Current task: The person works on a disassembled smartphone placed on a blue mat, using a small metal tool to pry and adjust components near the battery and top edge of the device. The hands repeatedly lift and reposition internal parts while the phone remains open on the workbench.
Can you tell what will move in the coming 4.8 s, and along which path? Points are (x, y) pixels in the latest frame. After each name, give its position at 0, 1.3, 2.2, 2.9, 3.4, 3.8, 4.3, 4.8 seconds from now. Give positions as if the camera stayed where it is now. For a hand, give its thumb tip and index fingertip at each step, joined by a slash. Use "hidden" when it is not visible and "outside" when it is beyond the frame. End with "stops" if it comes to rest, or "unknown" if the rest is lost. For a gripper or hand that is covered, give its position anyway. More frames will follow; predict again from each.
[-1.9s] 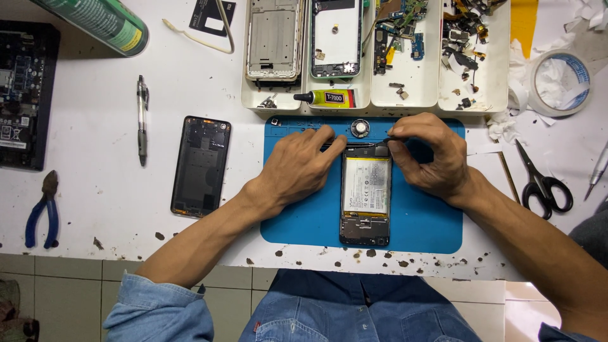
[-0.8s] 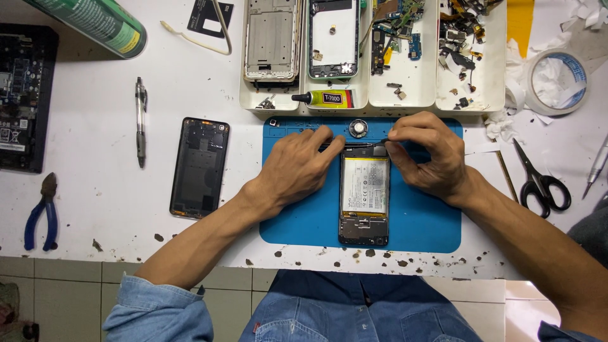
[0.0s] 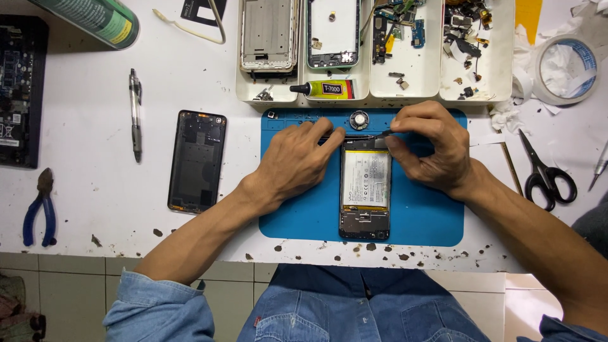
right hand: (388, 133)/(392, 122) (390, 128)/(393, 120) (391, 128)/(395, 121) (395, 126)/(401, 119) (397, 127)/(399, 117) (373, 186)/(375, 186) (371, 193)/(369, 194) (368, 190)/(366, 190)

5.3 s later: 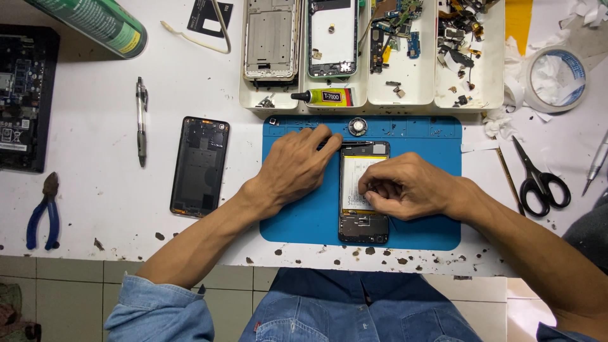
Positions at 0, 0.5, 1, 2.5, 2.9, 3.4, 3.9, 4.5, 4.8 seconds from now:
black tweezers: (344, 143) (344, 143) (344, 143) (347, 142) (350, 142) (356, 144) (361, 145) (392, 130) (408, 128)
left hand: (321, 144)/(339, 139) (321, 144)/(339, 139) (321, 144)/(338, 139) (327, 142)/(341, 139) (332, 142)/(347, 137) (334, 142)/(353, 138) (337, 142)/(355, 137) (372, 129)/(382, 125) (387, 127)/(397, 125)
right hand: (367, 194)/(364, 195) (367, 194)/(363, 195) (366, 195)/(363, 195) (368, 195)/(363, 198) (369, 196)/(363, 198) (370, 197)/(367, 199) (371, 198)/(364, 198) (373, 203)/(375, 206) (373, 203)/(372, 206)

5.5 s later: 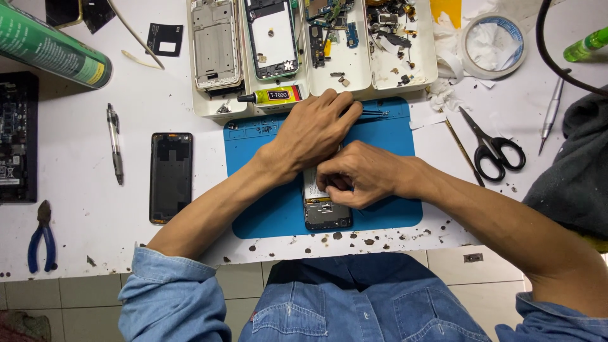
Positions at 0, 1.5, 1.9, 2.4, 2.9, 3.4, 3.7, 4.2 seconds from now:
black tweezers: (364, 114) (288, 165) (292, 167) stops
small precision screwdriver: hidden (351, 101) (343, 109) (333, 118) (330, 120) (328, 123) (334, 124) (344, 119)
left hand: (345, 112)/(354, 109) (281, 153)/(277, 155) (287, 150)/(302, 120) (280, 149)/(302, 119) (280, 149)/(300, 120) (278, 150)/(299, 120) (283, 151)/(299, 121) (283, 150)/(293, 121)
right hand: (326, 189)/(326, 192) (362, 101)/(365, 96) (345, 115)/(342, 103) (342, 121)/(335, 119) (335, 123)/(330, 120) (332, 124)/(330, 122) (341, 130)/(338, 121) (353, 119)/(343, 113)

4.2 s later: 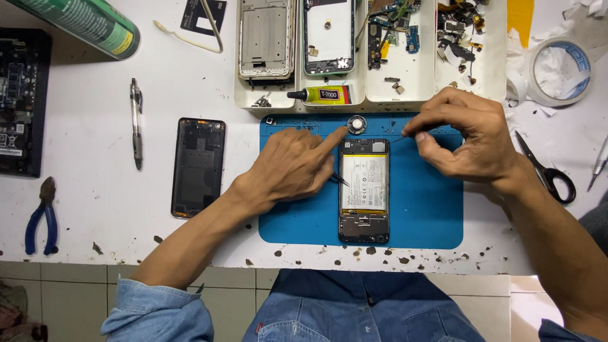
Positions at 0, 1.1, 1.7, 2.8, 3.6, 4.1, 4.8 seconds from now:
black tweezers: (335, 178) (332, 140) stops
small precision screwdriver: (407, 133) (390, 124) (369, 133) (366, 134) (364, 133) stops
left hand: (329, 156)/(345, 127) (323, 137)/(320, 141) (318, 140)/(324, 140) (316, 143)/(328, 136) stops
right hand: (416, 134)/(407, 127) (387, 118)/(382, 102) (373, 120)/(373, 109) (371, 121)/(371, 116) (369, 122)/(366, 118) (365, 125)/(365, 122) (362, 129)/(360, 123)

